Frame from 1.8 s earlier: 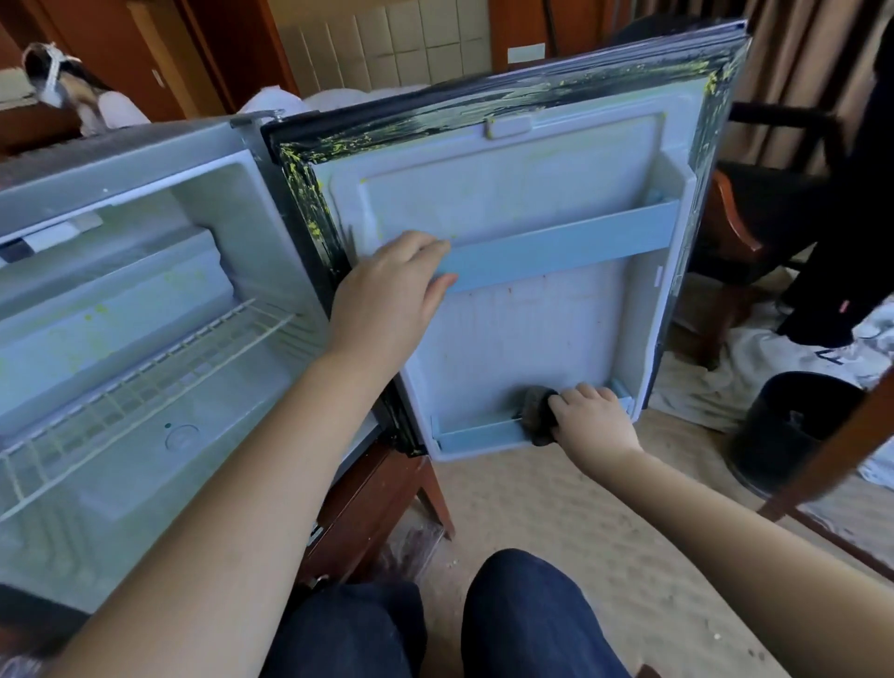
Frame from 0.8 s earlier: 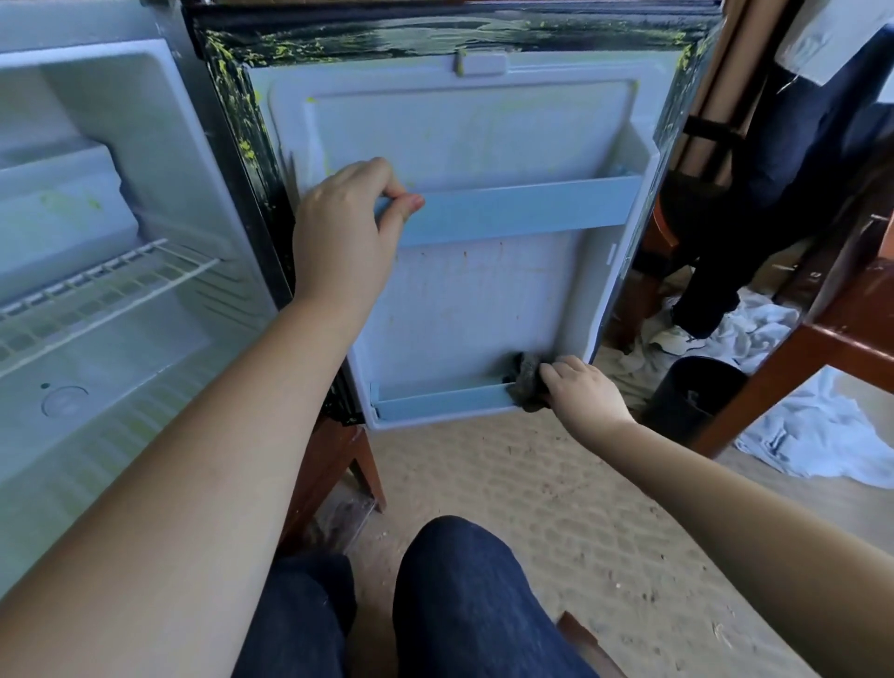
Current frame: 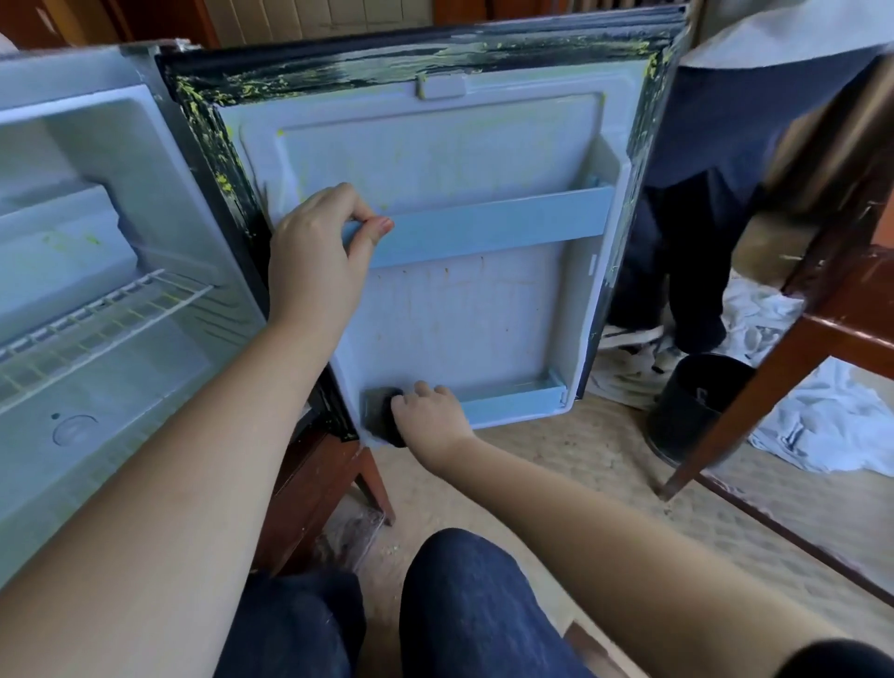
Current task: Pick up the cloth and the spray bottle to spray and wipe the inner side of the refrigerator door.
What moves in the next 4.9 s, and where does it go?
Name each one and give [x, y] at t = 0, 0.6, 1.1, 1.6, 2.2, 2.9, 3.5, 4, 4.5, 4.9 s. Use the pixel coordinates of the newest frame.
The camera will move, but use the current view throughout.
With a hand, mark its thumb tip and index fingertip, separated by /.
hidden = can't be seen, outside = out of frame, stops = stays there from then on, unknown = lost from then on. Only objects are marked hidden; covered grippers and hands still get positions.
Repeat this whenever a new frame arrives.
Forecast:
dark gray cloth: [386, 415] [528, 268] [548, 334] [556, 273] [507, 376] [512, 365] [498, 273] [374, 290] [466, 288] [366, 350]
right hand: [419, 409]/[407, 398] [556, 257]/[546, 258] [552, 366]/[548, 344] [569, 314]/[570, 315] [536, 389]/[523, 376] [532, 373]/[518, 351] [511, 252]/[528, 237] [369, 307]/[357, 285] [479, 295]/[494, 254] [377, 368]/[355, 335]

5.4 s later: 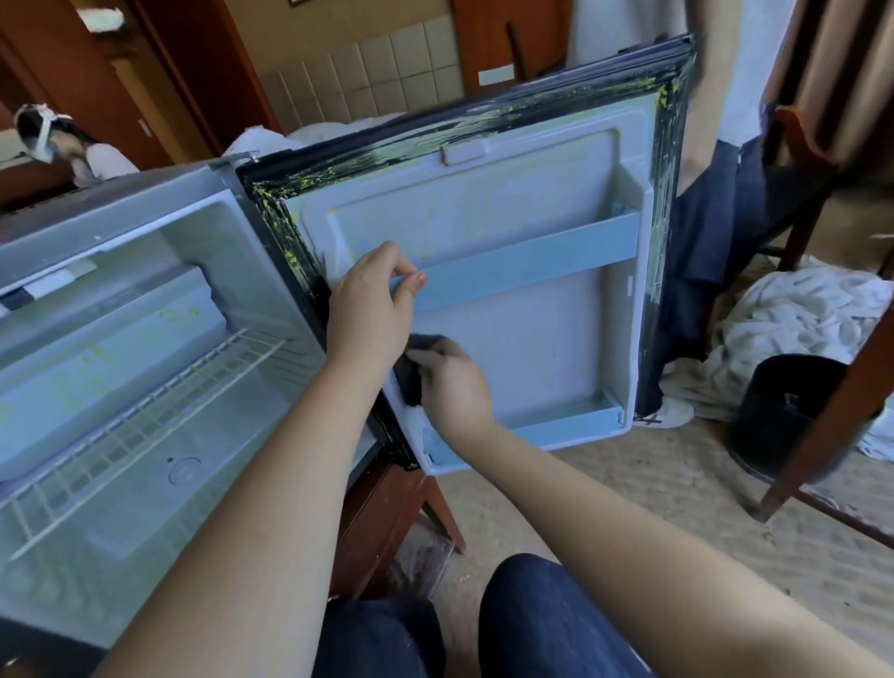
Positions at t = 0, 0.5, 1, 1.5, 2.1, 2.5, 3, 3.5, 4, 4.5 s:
dark gray cloth: [415, 368] [446, 427] [450, 333] [478, 409] [513, 408] [527, 314] [550, 395] [536, 299] [571, 379] [503, 412]
left hand: [412, 268]/[400, 277] [409, 269]/[397, 275] [412, 269]/[399, 274] [412, 269]/[398, 275] [415, 266]/[404, 274] [417, 264]/[405, 271] [431, 267]/[409, 273] [427, 260]/[407, 267] stops
right hand: [431, 368]/[413, 359] [468, 426]/[453, 420] [469, 322]/[463, 319] [495, 396]/[484, 393] [538, 404]/[519, 404] [557, 294]/[545, 285] [569, 398]/[574, 405] [570, 276]/[571, 273] [536, 385]/[563, 402] [465, 422]/[473, 428]

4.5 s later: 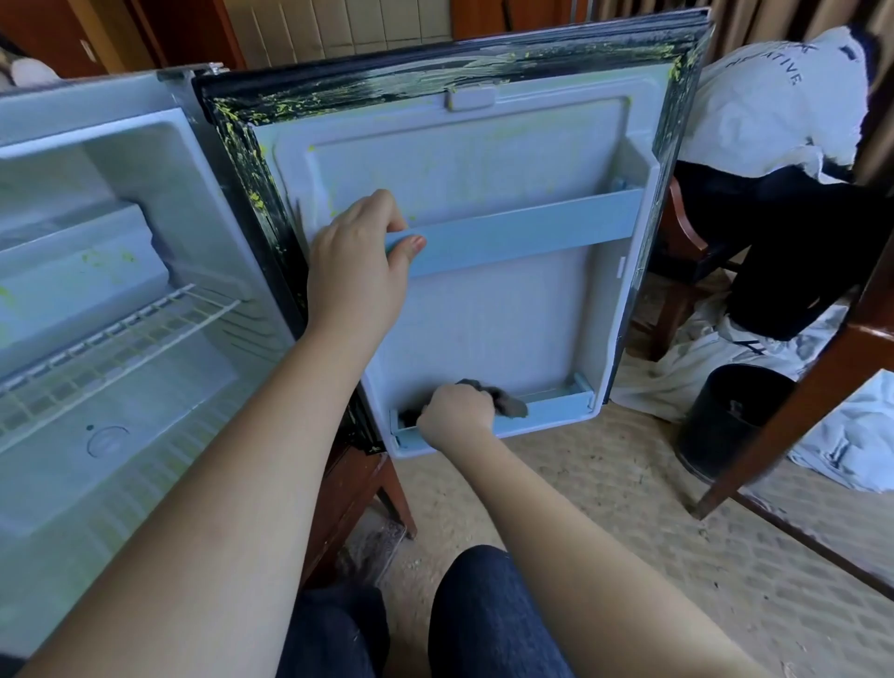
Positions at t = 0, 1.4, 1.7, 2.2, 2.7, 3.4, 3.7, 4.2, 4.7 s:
dark gray cloth: [475, 400] [514, 400] [477, 402] [496, 409] [501, 414] [462, 413] [457, 416] [421, 373] [391, 340]
left hand: [409, 229]/[390, 229] [402, 237]/[381, 239] [401, 238]/[380, 241] [399, 239]/[378, 242] [392, 245]/[370, 247] stops
right hand: [434, 407]/[442, 415] [483, 392]/[488, 414] [408, 415]/[423, 443] [506, 397]/[519, 409] [539, 413]/[542, 414] [484, 397]/[482, 398] [487, 406]/[478, 399] [463, 377]/[457, 374] [387, 333]/[377, 325]

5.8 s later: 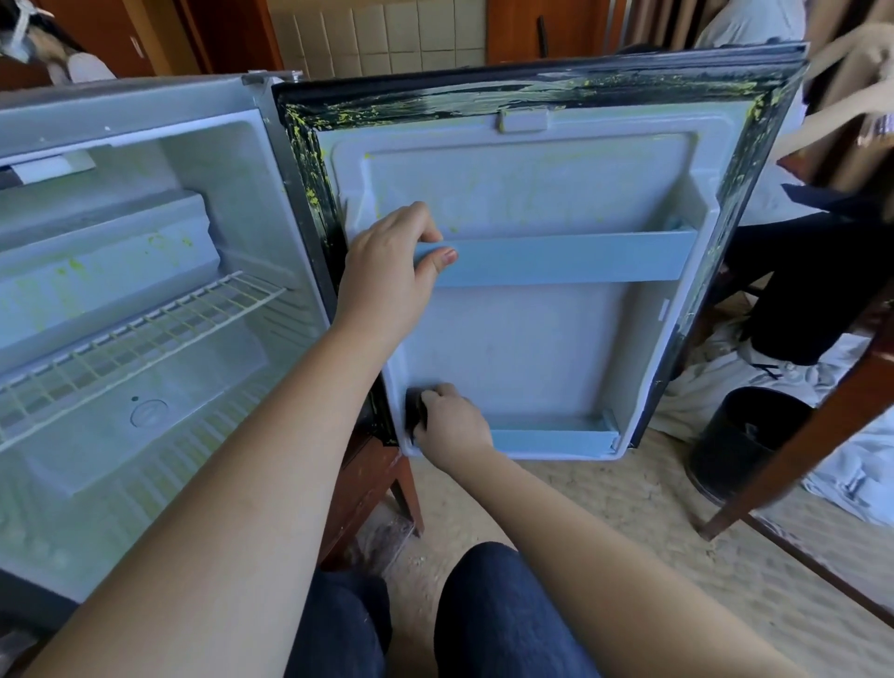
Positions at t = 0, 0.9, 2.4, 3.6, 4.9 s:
dark gray cloth: [418, 410] [585, 381] [628, 186] [596, 171] [451, 214]
left hand: [443, 247]/[423, 246] [454, 233]/[440, 237] [446, 245]/[429, 248] [444, 249]/[431, 250] [394, 288]/[429, 236]
right hand: [427, 418]/[431, 408] [596, 418]/[593, 414] [654, 214]/[644, 167] [617, 179]/[611, 142] [480, 208]/[435, 221]

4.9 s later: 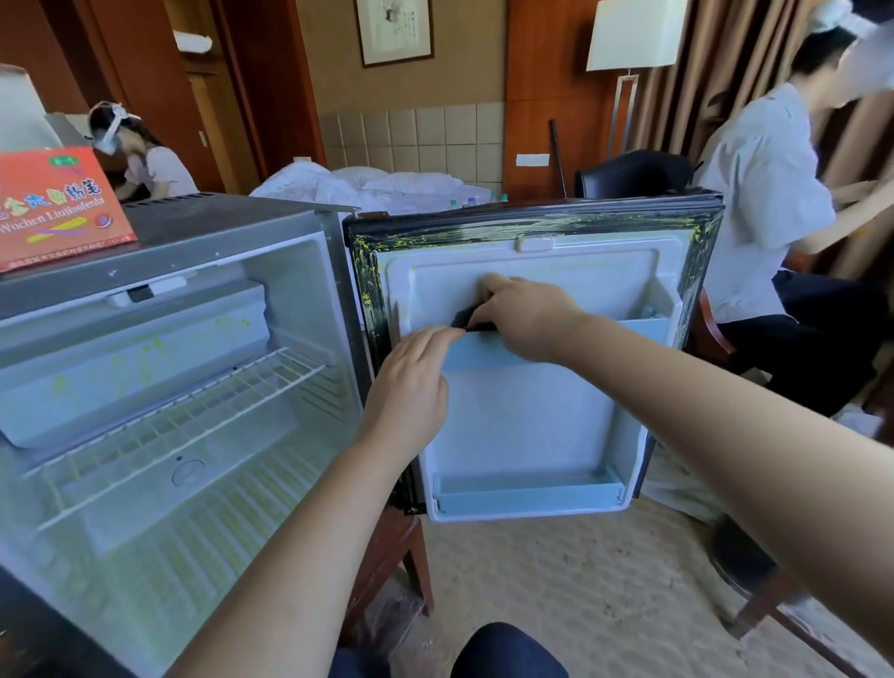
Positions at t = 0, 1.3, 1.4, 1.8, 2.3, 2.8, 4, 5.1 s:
dark gray cloth: [472, 316] [445, 319] [440, 310] [422, 298] [439, 313] [405, 294] [470, 295] [631, 277]
left hand: [423, 377]/[454, 334] [414, 309]/[391, 337] [414, 310]/[396, 337] [410, 318]/[396, 337] [412, 317]/[395, 340] [395, 325]/[386, 347] [408, 318]/[389, 352] [411, 315]/[391, 351]
right hand: [496, 313]/[459, 320] [457, 320]/[430, 319] [457, 312]/[426, 304] [430, 287]/[414, 278] [438, 307]/[430, 301] [408, 258]/[415, 262] [468, 287]/[483, 267] [657, 259]/[665, 244]

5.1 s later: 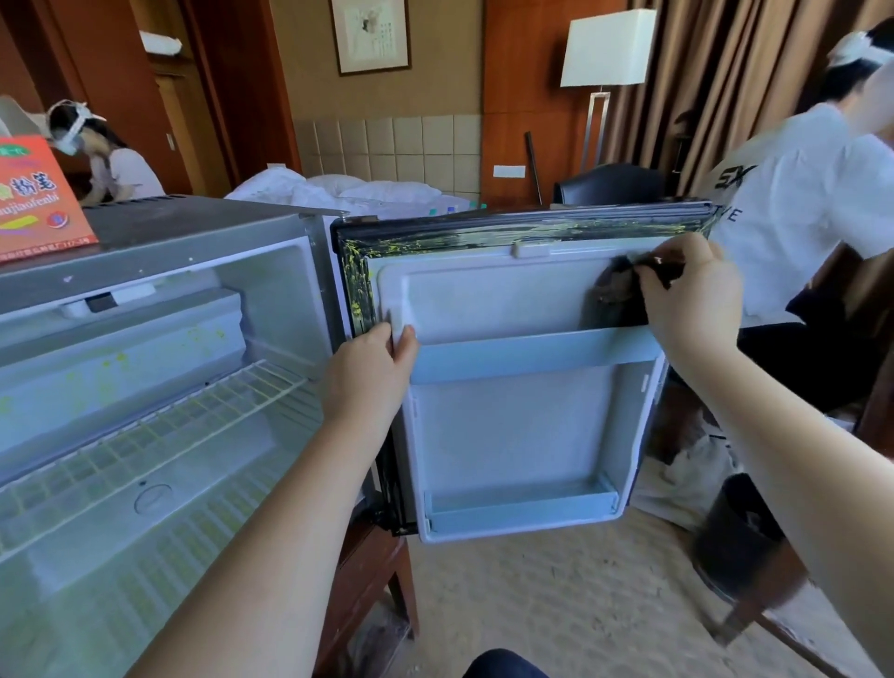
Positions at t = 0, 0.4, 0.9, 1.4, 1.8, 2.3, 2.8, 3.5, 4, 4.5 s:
dark gray cloth: [627, 287] [611, 298] [551, 306] [542, 319] [431, 329] [439, 340] [554, 330] [404, 316] [409, 338] [537, 326]
left hand: [403, 326]/[382, 364] [404, 326]/[385, 365] [411, 323]/[391, 362] [408, 327]/[388, 364] [409, 325]/[386, 363] [401, 327]/[382, 367] [397, 328]/[380, 371] [391, 337]/[378, 369] [352, 335]/[358, 349] [397, 324]/[379, 359]
right hand: [654, 268]/[661, 253] [604, 299]/[637, 303] [501, 312]/[520, 350] [560, 305]/[581, 315] [435, 320]/[450, 340] [433, 331]/[443, 343] [590, 325]/[568, 330] [408, 328]/[417, 318] [413, 333]/[395, 314] [572, 318]/[583, 337]

